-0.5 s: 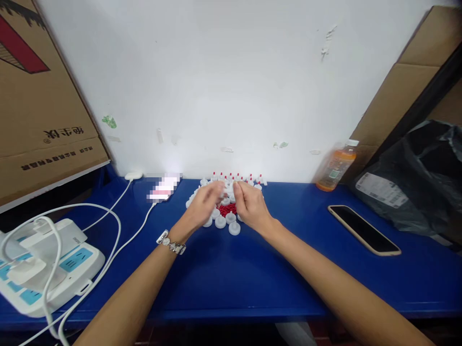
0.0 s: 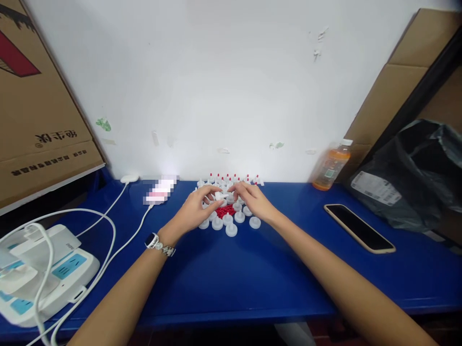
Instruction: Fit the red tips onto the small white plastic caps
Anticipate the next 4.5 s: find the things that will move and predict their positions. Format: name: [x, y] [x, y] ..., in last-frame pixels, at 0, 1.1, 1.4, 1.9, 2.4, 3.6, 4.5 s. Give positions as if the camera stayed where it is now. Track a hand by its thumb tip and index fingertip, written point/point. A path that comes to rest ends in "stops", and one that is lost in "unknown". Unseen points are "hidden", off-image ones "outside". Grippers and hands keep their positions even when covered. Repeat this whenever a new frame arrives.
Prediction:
small white plastic cap: [219, 196] [231, 187] [230, 184] hidden hidden hidden hidden
small red tip: [229, 190] [233, 181] [231, 179] hidden hidden hidden hidden
left hand: [225, 202]/[223, 193] [226, 194]/[226, 196] [226, 193]/[224, 192] [220, 184]/[224, 184] [224, 189]/[230, 191] [237, 198]/[237, 193] [230, 202]/[224, 185]
right hand: [233, 186]/[228, 197] [229, 185]/[233, 183] [228, 181]/[233, 183] [230, 191]/[228, 191] [243, 186]/[240, 187] [236, 185]/[239, 199] [230, 190]/[230, 193]

